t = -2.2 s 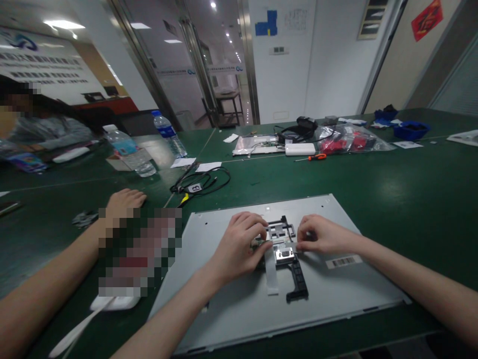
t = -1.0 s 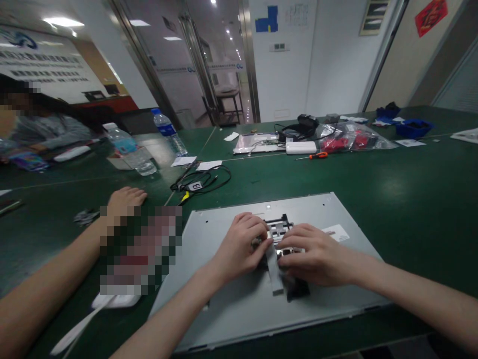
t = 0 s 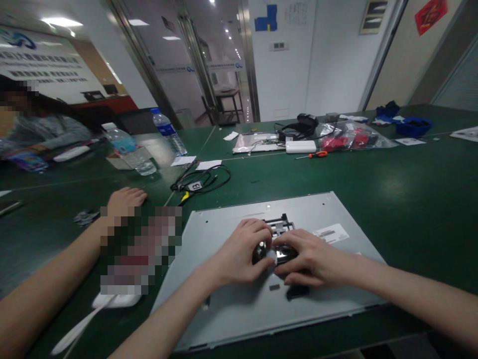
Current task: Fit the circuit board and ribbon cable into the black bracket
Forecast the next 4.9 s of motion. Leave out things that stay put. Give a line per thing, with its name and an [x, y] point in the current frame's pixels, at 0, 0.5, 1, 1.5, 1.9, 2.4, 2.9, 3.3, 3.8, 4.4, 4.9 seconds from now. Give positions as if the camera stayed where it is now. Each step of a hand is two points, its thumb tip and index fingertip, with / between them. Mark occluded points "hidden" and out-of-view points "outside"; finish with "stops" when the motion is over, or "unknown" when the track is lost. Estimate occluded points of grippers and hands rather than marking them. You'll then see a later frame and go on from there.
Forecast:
small circuit board with metal shield: [281, 252] [284, 253] [282, 246] [287, 243] [288, 244] [284, 244] [284, 245] [283, 245] [284, 245] hidden hidden
left hand: [271, 261]/[274, 252] [276, 275]/[274, 252] [278, 266]/[273, 247] [282, 265]/[278, 245] [282, 266]/[278, 247] [281, 268]/[283, 241] [283, 272]/[284, 241] [284, 273]/[284, 240] [283, 272]/[282, 242] [283, 269]/[285, 240] [275, 251]/[278, 249]
right hand: [286, 284]/[277, 279] [300, 221]/[307, 226] [299, 217]/[304, 220] [305, 215]/[309, 220] [302, 221]/[302, 221] [292, 254]/[283, 249] [292, 253]/[284, 249] [291, 252]/[288, 248] [298, 246]/[296, 245] [290, 273]/[283, 269] [292, 274]/[280, 269]

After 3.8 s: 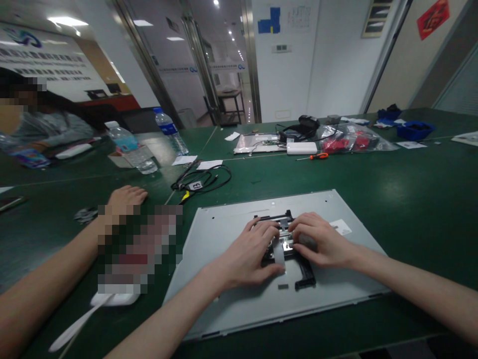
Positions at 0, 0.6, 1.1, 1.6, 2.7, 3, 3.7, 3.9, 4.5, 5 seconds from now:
left hand: [284, 272]/[283, 242] [284, 269]/[286, 240] [276, 251]/[279, 248] [274, 242]/[277, 245] [274, 238]/[275, 241] [274, 237]/[277, 239] [276, 244]/[278, 244] [276, 249]/[279, 244] [278, 257]/[284, 241] [279, 263]/[283, 244]
right hand: [299, 246]/[297, 245] [291, 273]/[284, 269] [293, 274]/[281, 269] [293, 272]/[280, 268] [294, 272]/[282, 269] [294, 273]/[283, 269] [293, 272]/[282, 269] [294, 272]/[283, 268] [294, 264]/[281, 259] [294, 265]/[281, 257]

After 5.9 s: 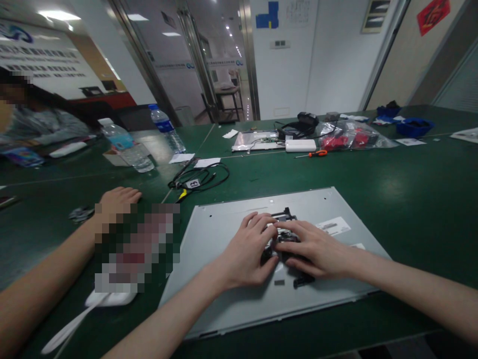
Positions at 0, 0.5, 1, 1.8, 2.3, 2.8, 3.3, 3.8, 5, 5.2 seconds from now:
right hand: [290, 264]/[275, 250] [290, 263]/[276, 250] [291, 263]/[276, 249] [291, 263]/[275, 250] [291, 262]/[278, 255] [290, 263]/[274, 244] [289, 260]/[275, 242] [289, 260]/[275, 242] [301, 230]/[301, 232] [301, 231]/[298, 230]

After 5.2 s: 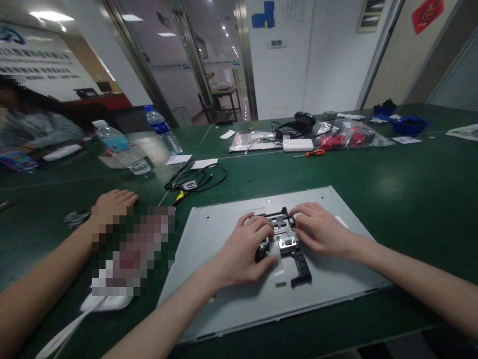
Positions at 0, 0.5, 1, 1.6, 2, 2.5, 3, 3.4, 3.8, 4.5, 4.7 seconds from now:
left hand: [275, 261]/[276, 245] [275, 261]/[275, 245] [276, 261]/[276, 245] [276, 261]/[276, 245] [276, 262]/[277, 244] [276, 260]/[278, 242] [267, 236]/[270, 233] [265, 232]/[266, 228] [267, 231]/[265, 229] [267, 231]/[264, 231] [269, 236]/[267, 235]
right hand: [298, 231]/[295, 230] [304, 230]/[306, 233] [301, 233]/[303, 236] [300, 226]/[300, 227] [287, 260]/[278, 258] [287, 267]/[279, 268] [289, 266]/[281, 266] [291, 248]/[288, 249] [288, 253]/[285, 240] [289, 265]/[288, 266] [289, 269]/[289, 268]

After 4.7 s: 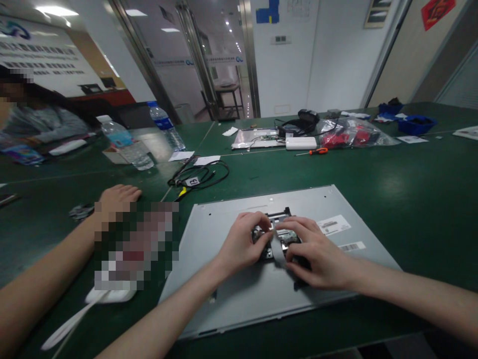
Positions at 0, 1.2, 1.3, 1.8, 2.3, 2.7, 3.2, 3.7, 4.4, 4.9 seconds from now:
left hand: [271, 233]/[269, 233] [270, 238]/[273, 237] [271, 237]/[274, 237] [271, 237]/[276, 240] [276, 253]/[278, 245] [276, 252]/[277, 241] [275, 243]/[275, 240] stops
right hand: [291, 267]/[291, 266] [286, 279]/[282, 271] [287, 279]/[283, 272] [288, 278]/[283, 274] [288, 281]/[292, 277] [287, 285]/[286, 274] [287, 287]/[284, 273] [286, 287]/[283, 273] [287, 288]/[288, 279] [285, 282]/[278, 267]

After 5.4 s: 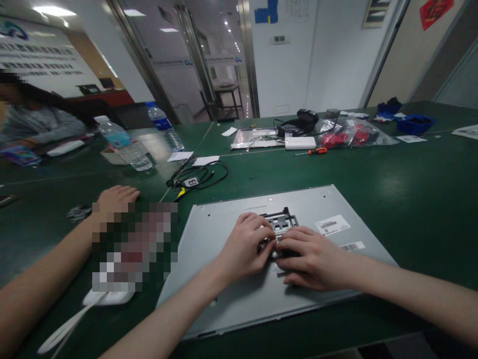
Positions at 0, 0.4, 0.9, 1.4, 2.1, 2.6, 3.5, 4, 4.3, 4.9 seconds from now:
left hand: [273, 242]/[277, 245] [273, 242]/[275, 248] [274, 248]/[276, 251] [273, 251]/[276, 255] [272, 250]/[278, 255] [272, 252]/[279, 257] stops

